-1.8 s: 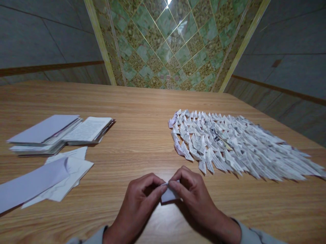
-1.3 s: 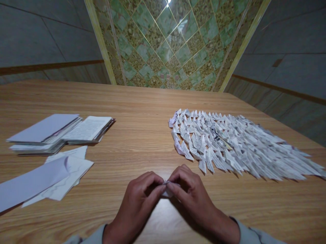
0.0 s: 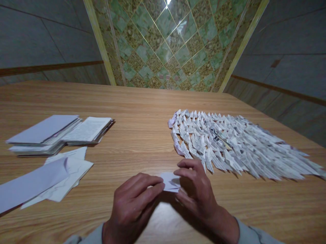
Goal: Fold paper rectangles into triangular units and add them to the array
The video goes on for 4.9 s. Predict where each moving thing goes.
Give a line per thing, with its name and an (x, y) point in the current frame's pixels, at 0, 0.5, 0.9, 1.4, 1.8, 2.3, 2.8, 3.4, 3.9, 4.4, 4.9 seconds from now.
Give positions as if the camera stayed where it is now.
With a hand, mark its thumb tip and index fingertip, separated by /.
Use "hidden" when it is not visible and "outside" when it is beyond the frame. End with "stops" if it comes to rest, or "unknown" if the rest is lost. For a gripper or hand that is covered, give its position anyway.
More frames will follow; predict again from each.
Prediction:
small folded pale lavender paper: (171, 182) (169, 182) (169, 185) (167, 185) (168, 189) (169, 190) stops
left hand: (160, 189)/(167, 189) (161, 193)/(169, 191) (159, 198)/(168, 196) (162, 193)/(162, 193) (164, 191)/(163, 194) (166, 196)/(163, 194) (162, 187)/(162, 192) (161, 185)/(160, 190) (164, 188)/(163, 186) (166, 188)/(166, 178) (165, 184)/(166, 193)
right hand: (174, 186)/(174, 175) (176, 185)/(173, 192) (179, 186)/(173, 188) (170, 188)/(172, 195) (171, 196)/(172, 199) (174, 193)/(171, 198) (174, 180)/(174, 188) (171, 180)/(174, 180) (170, 179)/(172, 181) (170, 181)/(171, 182) (167, 184)/(169, 184)

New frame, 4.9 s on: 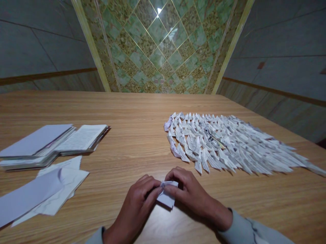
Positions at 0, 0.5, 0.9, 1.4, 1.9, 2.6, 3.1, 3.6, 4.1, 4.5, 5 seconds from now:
small folded pale lavender paper: (167, 194) (167, 188) (168, 192) (165, 190) (164, 188) (162, 182) (166, 186) (165, 183) (166, 189) stops
left hand: (163, 187)/(164, 196) (166, 189)/(165, 203) (165, 191)/(166, 206) (162, 186)/(166, 193) (164, 184)/(162, 196) (162, 180)/(158, 181) (162, 186)/(160, 190) (160, 186)/(161, 188) (160, 194)/(158, 200) (161, 192)/(158, 195) (160, 189)/(157, 193)
right hand: (164, 187)/(167, 187) (166, 193)/(166, 182) (167, 189)/(171, 190) (166, 184)/(169, 186) (170, 176)/(173, 187) (159, 195)/(165, 189) (162, 189)/(169, 195) (167, 183)/(170, 189) (166, 195)/(170, 196) (172, 187)/(174, 192) (175, 184)/(175, 187)

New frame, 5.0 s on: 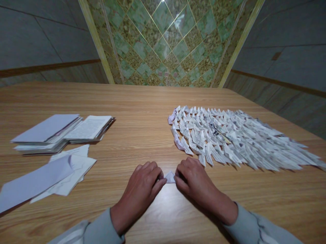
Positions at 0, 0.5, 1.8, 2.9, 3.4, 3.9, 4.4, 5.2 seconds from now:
small folded pale lavender paper: (170, 178) (169, 180) (170, 177) (170, 177) (170, 177) (173, 167) (166, 173) (168, 174)
left hand: (164, 179)/(161, 183) (166, 183)/(169, 180) (169, 180)/(169, 181) (166, 174)/(166, 183) (164, 174)/(165, 182) (163, 170)/(164, 169) (169, 178)/(168, 178) (170, 178)/(169, 178)
right hand: (178, 175)/(178, 178) (172, 177)/(172, 180) (169, 177)/(172, 181) (175, 173)/(173, 178) (177, 172)/(182, 177) (176, 169)/(175, 173) (168, 183)/(164, 178) (172, 177)/(170, 174)

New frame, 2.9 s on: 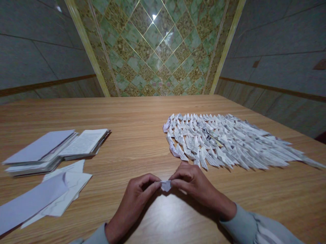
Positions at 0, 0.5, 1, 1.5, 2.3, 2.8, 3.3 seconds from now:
small folded pale lavender paper: (166, 185) (167, 185) (168, 175) (162, 182) (164, 182) (161, 183) (160, 185)
left hand: (162, 182)/(163, 191) (160, 182)/(161, 190) (158, 179)/(160, 177) (165, 186)/(164, 186) (165, 186)/(165, 186) (162, 185)/(160, 182) (164, 187)/(158, 165)
right hand: (171, 181)/(169, 185) (173, 179)/(178, 184) (171, 176)/(171, 181) (165, 191)/(160, 186) (168, 184)/(166, 182) (168, 187)/(164, 190) (164, 183)/(163, 182)

